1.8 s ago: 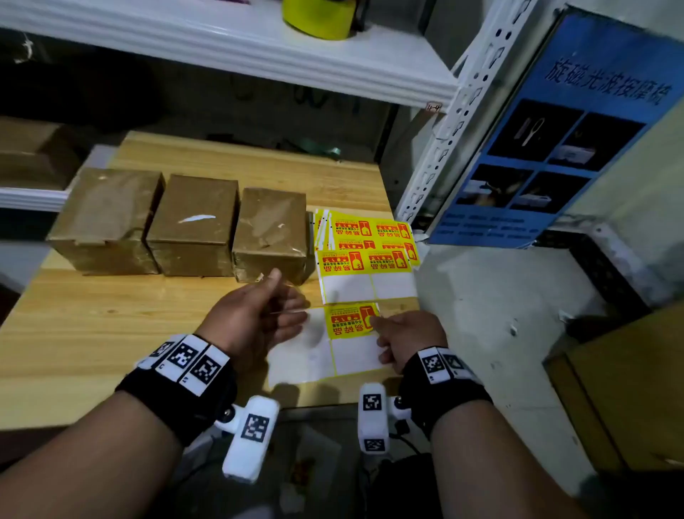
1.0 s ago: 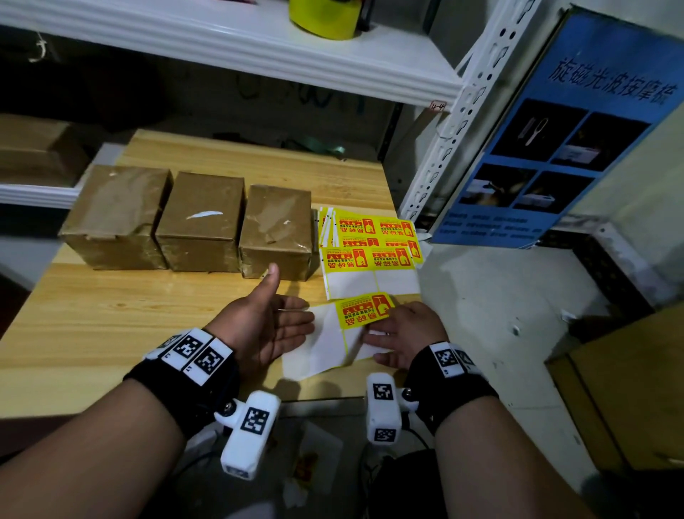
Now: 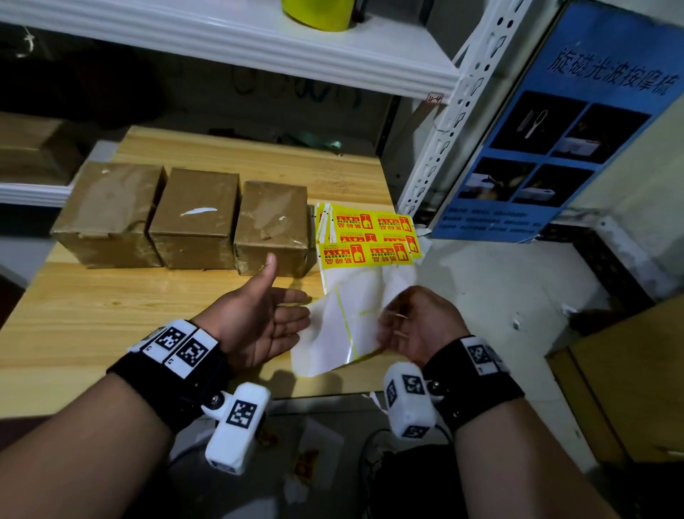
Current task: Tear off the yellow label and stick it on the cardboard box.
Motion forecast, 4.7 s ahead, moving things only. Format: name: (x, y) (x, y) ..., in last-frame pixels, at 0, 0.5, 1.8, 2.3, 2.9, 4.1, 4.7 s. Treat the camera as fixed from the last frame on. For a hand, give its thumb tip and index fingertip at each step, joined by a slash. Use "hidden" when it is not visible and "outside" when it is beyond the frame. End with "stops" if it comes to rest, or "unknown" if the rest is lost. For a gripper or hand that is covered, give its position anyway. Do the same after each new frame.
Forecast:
small brown cardboard box: (273, 227) (273, 227) (266, 281) stops
yellow fragile label: (360, 282) (349, 262) (315, 284) (282, 274) (267, 263) (272, 275) (272, 276)
white label backing sheet: (347, 321) (332, 335) stops
left hand: (276, 257)/(307, 301) (231, 225)/(247, 239) (236, 288)/(231, 268) (260, 282)/(256, 276) (256, 274)/(242, 280) (269, 284)/(238, 283) (263, 283)/(236, 249)
right hand: (395, 292)/(388, 300) (372, 271)/(379, 279) (330, 275)/(334, 287) (307, 273)/(319, 285) (299, 277)/(305, 273) (291, 290)/(301, 291) (286, 292)/(300, 265)

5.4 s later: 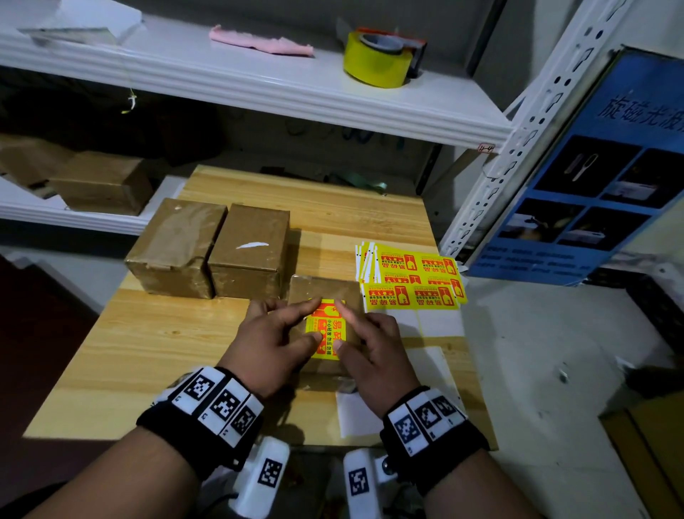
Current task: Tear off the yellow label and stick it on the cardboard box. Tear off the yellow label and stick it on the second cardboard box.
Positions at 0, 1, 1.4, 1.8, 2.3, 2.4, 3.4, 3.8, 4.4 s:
small brown cardboard box: (324, 330) (324, 332) (318, 327) (318, 328) (318, 326) (321, 327) (323, 317) (349, 288) (338, 274)
brown cardboard box with white mark: (249, 251) (249, 251) (249, 251) (249, 251) (249, 251) (249, 251) (260, 234) (257, 256) (252, 341)
yellow fragile label: (325, 329) (324, 335) (321, 328) (321, 327) (319, 326) (321, 325) (326, 309) (355, 280) (335, 265)
left hand: (321, 336)/(320, 296) (303, 309)/(309, 312) (303, 310)/(314, 281) (306, 313)/(308, 283) (330, 381)/(319, 293) (333, 377)/(330, 306) (271, 282)/(287, 227) (261, 295)/(289, 248) (266, 391)/(271, 346)
right hand: (337, 343)/(340, 297) (349, 316)/(344, 336) (338, 331)/(331, 300) (334, 329)/(340, 294) (354, 321)/(364, 301) (365, 316)/(367, 307) (327, 359)/(340, 304) (352, 325)/(367, 285) (353, 321)/(363, 309)

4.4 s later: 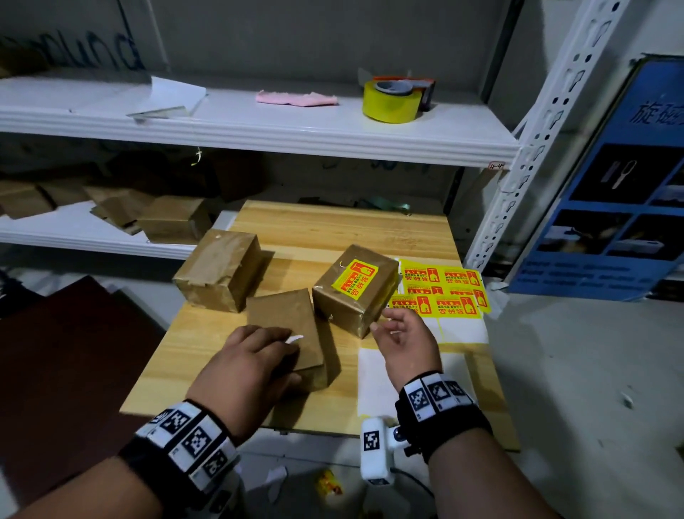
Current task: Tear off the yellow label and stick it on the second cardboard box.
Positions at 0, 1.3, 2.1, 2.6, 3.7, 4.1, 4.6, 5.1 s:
yellow fragile label: (455, 306) (461, 301) (401, 316) (355, 319) (361, 321) (363, 322) (366, 323) (351, 317)
yellow fragile label: (411, 305) (409, 307) (394, 374) (354, 387) (363, 395) (363, 399) (364, 395) (397, 386)
white backing sheet with yellow labels: (436, 319) (441, 317) (419, 350) (378, 358) (393, 362) (387, 365) (388, 366) (405, 358)
left hand: (297, 377)/(301, 342) (426, 359)/(408, 361) (386, 318)/(381, 303) (343, 320)/(340, 315) (389, 352)/(380, 355) (370, 329)/(364, 340) (375, 339)/(370, 346) (338, 296)/(335, 306)
right hand: (373, 324)/(382, 314) (490, 334)/(485, 327) (451, 318)/(469, 306) (397, 331)/(387, 333) (396, 348)/(394, 333) (395, 352)/(392, 335) (395, 354)/(393, 338) (424, 352)/(422, 347)

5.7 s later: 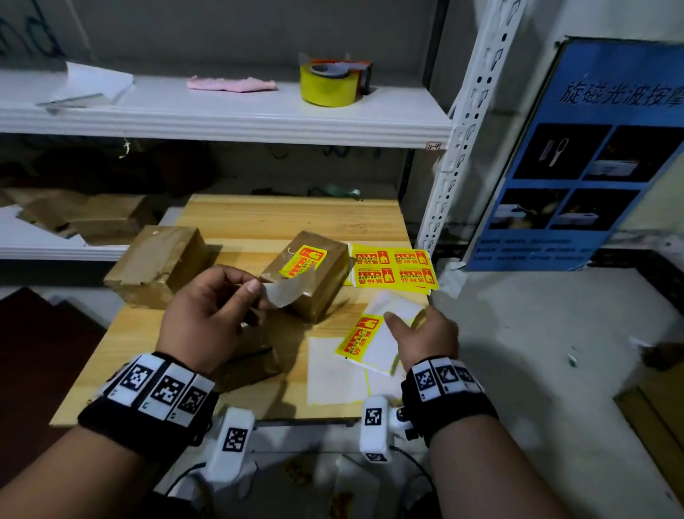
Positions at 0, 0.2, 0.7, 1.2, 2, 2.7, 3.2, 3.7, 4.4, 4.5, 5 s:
brown cardboard box with white mark: (237, 345) (237, 345) (237, 345) (237, 345) (237, 345) (231, 326) (231, 326) (228, 324) (212, 302) (210, 295) (225, 275)
yellow fragile label: (286, 290) (287, 283) (255, 314) (231, 304) (230, 314) (231, 316) (234, 316) (233, 314) (215, 292) (212, 286) (228, 263)
left hand: (255, 283)/(257, 288) (252, 294)/(255, 293) (211, 311)/(217, 303) (208, 285)/(196, 270) (212, 297)/(201, 287) (234, 312)/(218, 279) (224, 293)/(228, 275) (228, 333)/(235, 285) (211, 318)/(211, 286) (209, 307)/(210, 288) (224, 300)/(227, 267)
right hand: (386, 310)/(411, 326) (381, 292)/(405, 290) (280, 304)/(280, 317) (247, 316)/(257, 333) (237, 329)/(259, 335) (242, 328)/(260, 321) (249, 328)/(263, 323) (250, 326)/(266, 323) (273, 302)/(284, 294) (283, 302)/(295, 280) (323, 296)/(312, 278)

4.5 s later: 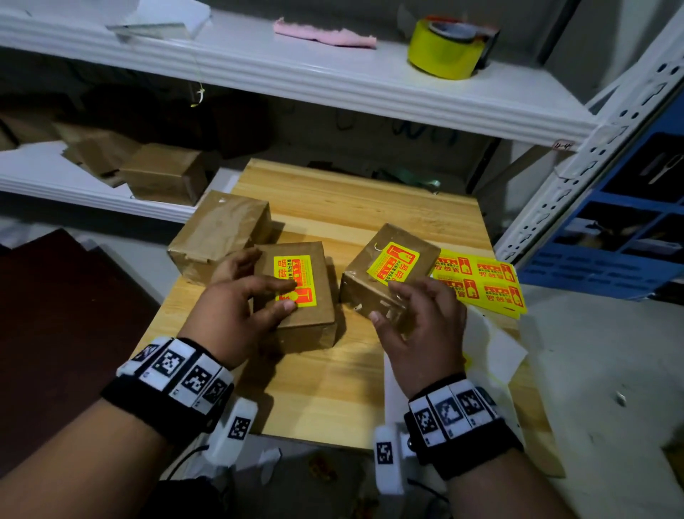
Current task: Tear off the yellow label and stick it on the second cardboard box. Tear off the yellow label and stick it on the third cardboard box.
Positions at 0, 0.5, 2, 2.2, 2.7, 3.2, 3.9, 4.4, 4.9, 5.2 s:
brown cardboard box with white mark: (295, 294) (308, 269) (323, 258) stops
larger taped cardboard box: (219, 235) (219, 235) (197, 253) (237, 291) (340, 387) (339, 353) (407, 401) (412, 394) stops
yellow fragile label: (294, 280) (309, 254) (321, 247) stops
yellow fragile label: (451, 364) (451, 364) (451, 364) (451, 364) (451, 364) (446, 374) (498, 346) (509, 315) (481, 315) hidden
white backing sheet with yellow labels: (486, 351) (486, 351) (486, 351) (486, 351) (486, 351) (471, 370) (514, 331) (530, 315) (505, 326) (536, 343)
left hand: (292, 307)/(293, 283) (303, 298)/(309, 258) (180, 269)/(156, 240) (210, 340)/(192, 282) (303, 426)/(314, 371) (279, 383)/(305, 338) (425, 378)/(419, 325) (497, 355)/(464, 288) (468, 343)/(454, 329) (531, 371)/(511, 350)
right hand: (376, 313)/(390, 288) (414, 309)/(403, 286) (386, 339)/(385, 334) (391, 351)/(394, 337) (494, 356)/(496, 350) (463, 399)/(518, 365) (526, 363)/(580, 326) (544, 345)/(579, 306) (530, 347)/(538, 354) (526, 345)/(528, 358)

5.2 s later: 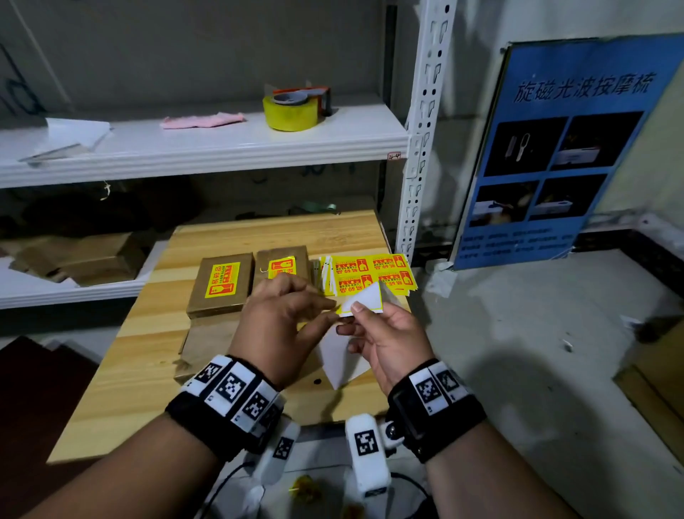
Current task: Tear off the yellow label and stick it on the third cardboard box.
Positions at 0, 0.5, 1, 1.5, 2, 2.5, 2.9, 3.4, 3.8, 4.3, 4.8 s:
yellow fragile label: hidden hidden hidden hidden hidden hidden (314, 288) (310, 306) (306, 318) (259, 296) (262, 315)
white backing sheet with yellow labels: (360, 301) (379, 295) (378, 300) (369, 286) (370, 290) (365, 289) (334, 276) (351, 286) (346, 294) (354, 319) (349, 314)
left hand: (336, 317)/(332, 308) (339, 315)/(332, 318) (329, 315)/(324, 325) (334, 324)/(325, 321) (326, 319)/(324, 328) (323, 319)/(323, 323) (324, 319)/(318, 322) (316, 320)/(313, 326) (284, 315)/(282, 326) (241, 306)/(241, 311) (235, 328)/(235, 324)
right hand: (352, 304)/(353, 312) (351, 306)/(348, 313) (347, 310)/(343, 316) (343, 308)/(346, 325) (345, 312)/(342, 320) (346, 310)/(343, 319) (341, 314)/(335, 315) (333, 318)/(328, 323) (363, 316)/(368, 325) (373, 338)/(376, 345) (322, 299)/(297, 339)

